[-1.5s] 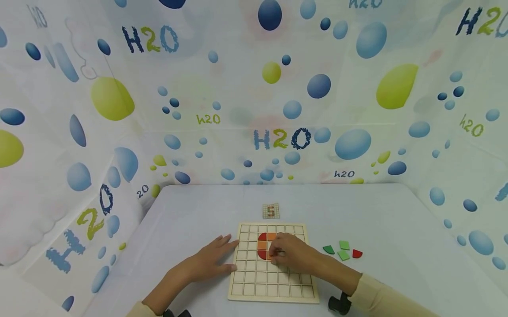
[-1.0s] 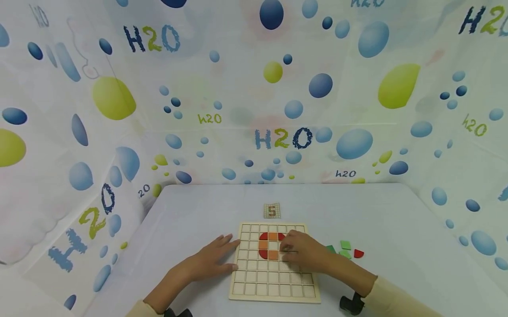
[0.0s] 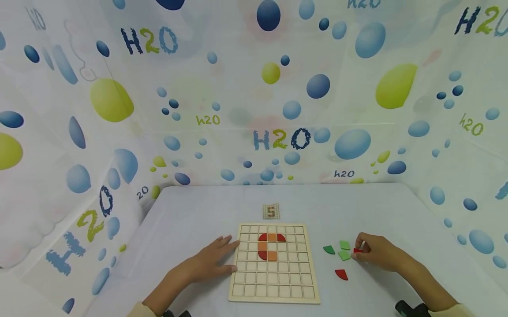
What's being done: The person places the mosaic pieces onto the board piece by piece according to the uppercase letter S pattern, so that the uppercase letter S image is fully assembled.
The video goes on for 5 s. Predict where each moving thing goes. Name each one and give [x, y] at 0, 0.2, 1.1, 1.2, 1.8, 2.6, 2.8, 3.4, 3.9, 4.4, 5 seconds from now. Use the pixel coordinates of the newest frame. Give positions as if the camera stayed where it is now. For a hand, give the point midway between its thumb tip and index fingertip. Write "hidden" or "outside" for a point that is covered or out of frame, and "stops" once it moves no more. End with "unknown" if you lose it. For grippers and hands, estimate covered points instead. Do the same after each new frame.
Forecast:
red quarter-circle tile: [357, 252] [358, 250] [358, 246] [357, 245] [335, 236] [284, 254] stops
right hand: [348, 254] [349, 251] [349, 248] [348, 247] [325, 241] [275, 258] [274, 258] [274, 260] [274, 260] [286, 254] [332, 239]

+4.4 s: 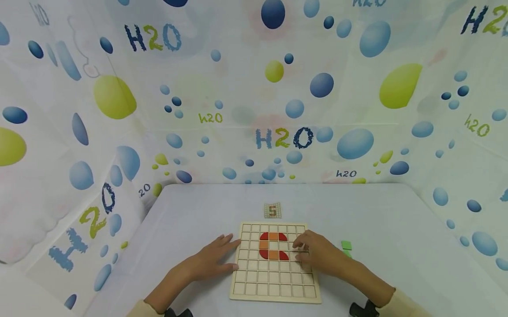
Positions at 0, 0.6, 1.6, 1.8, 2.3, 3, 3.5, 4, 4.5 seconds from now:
light green square tile: [346, 245] [346, 245] [346, 243] [346, 243] [345, 242] [309, 249] [287, 263] stops
right hand: [288, 253] [333, 239] [337, 245] [337, 245] [335, 244] [300, 250] [277, 266] [277, 270] [277, 270]

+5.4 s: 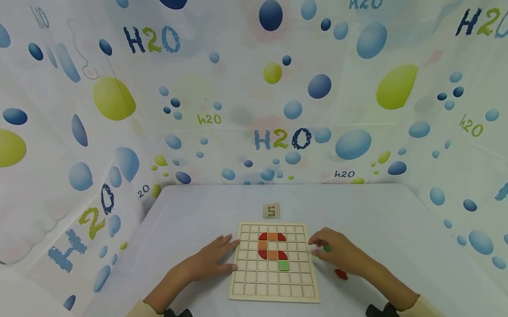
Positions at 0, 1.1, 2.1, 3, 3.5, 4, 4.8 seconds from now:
red quarter-circle tile: [341, 275] [339, 272] [335, 271] [318, 261] [289, 268] [284, 274] [282, 275]
right hand: [304, 249] [333, 277] [326, 277] [309, 267] [279, 274] [276, 281] [277, 280]

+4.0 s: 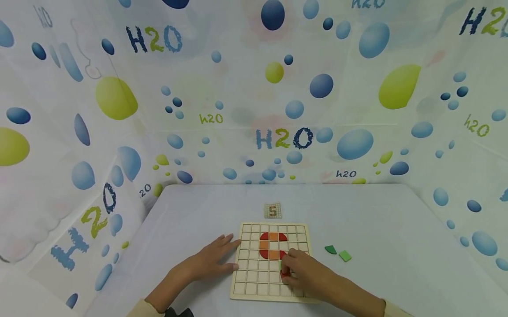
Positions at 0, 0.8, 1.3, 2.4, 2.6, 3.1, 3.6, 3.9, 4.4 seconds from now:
light green square tile: [345, 255] [345, 255] [345, 255] [345, 256] [346, 258] [345, 258] [344, 258] [344, 258] [327, 252]
right hand: [277, 281] [278, 280] [279, 279] [336, 258] [337, 260] [337, 260] [336, 260] [336, 260] [319, 255]

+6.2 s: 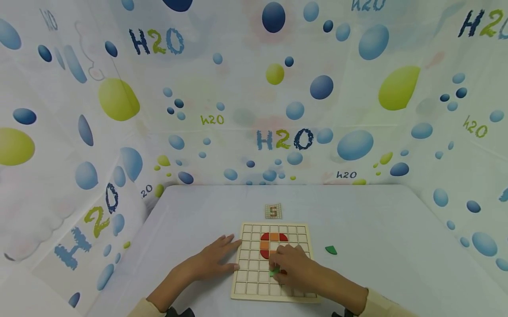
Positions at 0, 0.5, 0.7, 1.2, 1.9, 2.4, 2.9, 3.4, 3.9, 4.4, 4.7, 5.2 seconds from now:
dark green quarter-circle tile: [331, 250] [331, 250] [331, 250] [331, 250] [331, 250] [331, 250] [331, 249] [330, 250] [326, 249] [305, 249] [284, 259] [262, 275]
right hand: [266, 277] [265, 279] [265, 280] [266, 283] [265, 283] [295, 249] [321, 251] [323, 253] [319, 253] [297, 252] [275, 263] [253, 280]

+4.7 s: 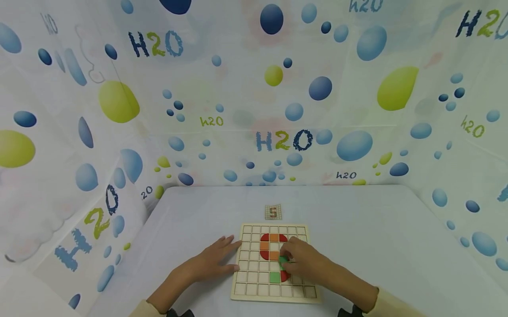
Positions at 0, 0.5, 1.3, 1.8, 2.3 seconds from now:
dark green quarter-circle tile: [283, 260] [262, 276] stops
right hand: [275, 263] [252, 280] stops

